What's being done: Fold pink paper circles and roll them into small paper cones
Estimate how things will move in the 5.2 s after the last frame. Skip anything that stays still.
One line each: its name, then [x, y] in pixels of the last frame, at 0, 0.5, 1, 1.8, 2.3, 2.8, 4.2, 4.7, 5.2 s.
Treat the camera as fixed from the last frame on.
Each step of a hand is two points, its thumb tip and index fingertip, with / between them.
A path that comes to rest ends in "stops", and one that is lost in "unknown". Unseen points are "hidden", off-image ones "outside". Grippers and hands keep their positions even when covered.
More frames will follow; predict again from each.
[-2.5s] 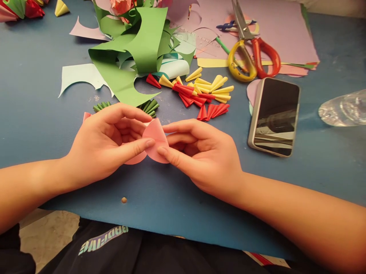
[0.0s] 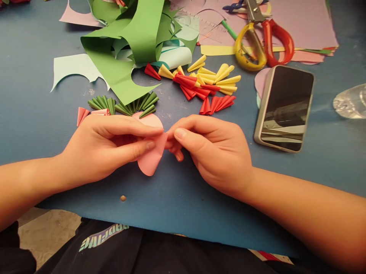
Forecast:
pink paper circle: [152, 152] [150, 160] [151, 150] [149, 153] [146, 143] [146, 139] [142, 140] [145, 134] [146, 143]
left hand: [155, 146]/[163, 138] [158, 150]/[164, 144] [159, 144]/[159, 132] [149, 137]/[147, 143] [147, 128]/[141, 131] [146, 127]/[142, 127] [150, 140]/[137, 161] [150, 143]/[140, 156] [159, 160]/[161, 158]
right hand: [166, 132]/[168, 146] [160, 143]/[168, 153] [157, 149]/[163, 158] [158, 149]/[170, 165] [160, 145]/[165, 155] [158, 146]/[165, 153] [154, 149]/[153, 142] [152, 147]/[161, 151] [155, 151]/[168, 147]

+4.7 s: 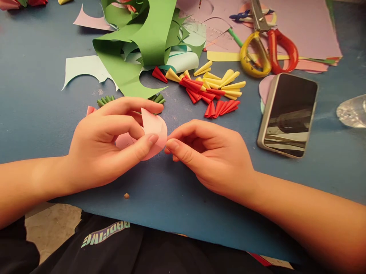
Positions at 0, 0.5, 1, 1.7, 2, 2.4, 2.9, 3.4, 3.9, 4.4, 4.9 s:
pink paper circle: [153, 133] [154, 142] [166, 135] [161, 131] [158, 130] [157, 134] [159, 138] [164, 145] [162, 140] [161, 141] [158, 142]
left hand: [158, 142]/[148, 154] [166, 159]/[168, 157] [164, 141]/[155, 124] [160, 140]/[156, 143] [165, 143]/[148, 137] [164, 151]/[161, 112] [167, 144]/[158, 141] [161, 153]/[161, 153] [161, 144]/[145, 121] [164, 147]/[163, 136] [162, 150]/[159, 139]
right hand: [160, 146]/[167, 150] [164, 150]/[175, 147] [168, 138]/[176, 133] [182, 131]/[195, 121] [168, 147]/[175, 130] [162, 153]/[154, 129] [169, 147]/[158, 146] [176, 146]/[165, 149] [172, 153]/[169, 143] [165, 153]/[172, 131] [166, 155]/[171, 134]

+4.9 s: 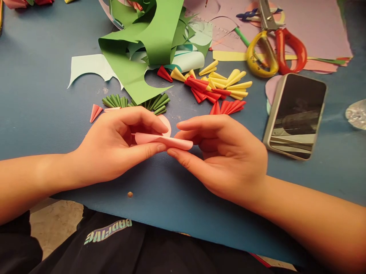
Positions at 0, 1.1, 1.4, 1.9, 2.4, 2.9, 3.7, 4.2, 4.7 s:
left hand: [167, 149]/[164, 138] [168, 149]/[166, 137] [168, 142]/[166, 148] [169, 146]/[165, 132] [169, 143]/[167, 144] [168, 144]/[158, 145] [171, 143]/[161, 145] [167, 142]/[164, 145] [167, 145]/[164, 149]
right hand: [171, 154]/[177, 132] [171, 151]/[175, 132] [171, 146]/[174, 135] [169, 148]/[177, 130] [169, 147]/[176, 129] [169, 146]/[173, 134] [173, 137]/[174, 138] [174, 138]/[174, 141] [172, 144]/[173, 147]

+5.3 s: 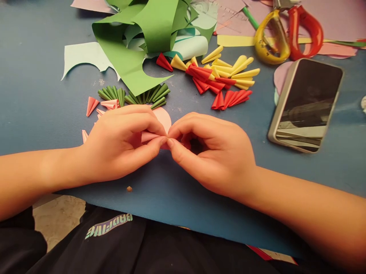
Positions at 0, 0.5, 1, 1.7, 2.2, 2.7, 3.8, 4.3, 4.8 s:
pink paper circle: [162, 141] [155, 137] [156, 133] [171, 131] [164, 140] [170, 135] [170, 146] [174, 134] [168, 138]
left hand: [163, 139]/[161, 146] [156, 130]/[151, 138] [160, 132]/[152, 136] [166, 141]/[161, 148] [167, 139]/[161, 150] [175, 142]/[157, 149] [166, 148]/[171, 133] [170, 146]/[171, 128] [164, 153]/[174, 140]
right hand: [170, 142]/[171, 149] [166, 136]/[186, 151] [167, 136]/[175, 141] [163, 136]/[174, 147] [158, 148]/[170, 151] [163, 141]/[176, 146] [169, 141]/[193, 155] [165, 141]/[177, 149] [160, 145]/[183, 154]

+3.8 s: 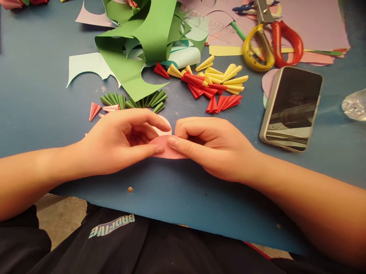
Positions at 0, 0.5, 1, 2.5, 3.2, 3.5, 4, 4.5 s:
pink paper circle: [169, 147] [172, 136] [167, 140] [162, 133] [170, 122] [169, 122] [172, 117] [173, 117]
right hand: [168, 143]/[190, 155] [164, 142]/[175, 150] [159, 146]/[181, 154] [170, 130]/[181, 144] [181, 115]/[197, 138] [181, 114]/[193, 137] [185, 111]/[192, 134] [186, 108]/[194, 132]

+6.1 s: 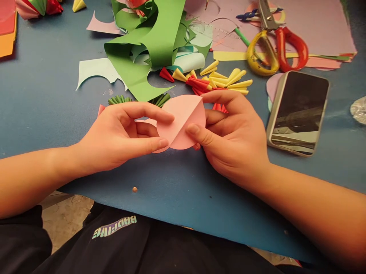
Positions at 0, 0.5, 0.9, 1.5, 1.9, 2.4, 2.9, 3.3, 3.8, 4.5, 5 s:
pink paper circle: [181, 123] [179, 116] [179, 124] [174, 132] [170, 133] [168, 136] [165, 139] [165, 140] [168, 150] [169, 135] [170, 141]
left hand: [172, 146]/[173, 125] [167, 141]/[168, 116] [167, 143]/[167, 125] [173, 136]/[166, 128] [172, 140]/[171, 129] [171, 136]/[173, 122] [175, 141]/[175, 121] [175, 144]/[178, 127] [177, 157]/[171, 157] [174, 148]/[180, 146] [172, 142]/[169, 144]
right hand: [186, 126]/[202, 104] [182, 132]/[205, 96] [184, 134]/[204, 110] [178, 147]/[187, 112] [176, 151]/[183, 114] [177, 144]/[168, 132] [177, 143]/[170, 148] [178, 145]/[171, 151] [175, 150]/[174, 153] [176, 144]/[173, 149] [174, 144]/[196, 161]

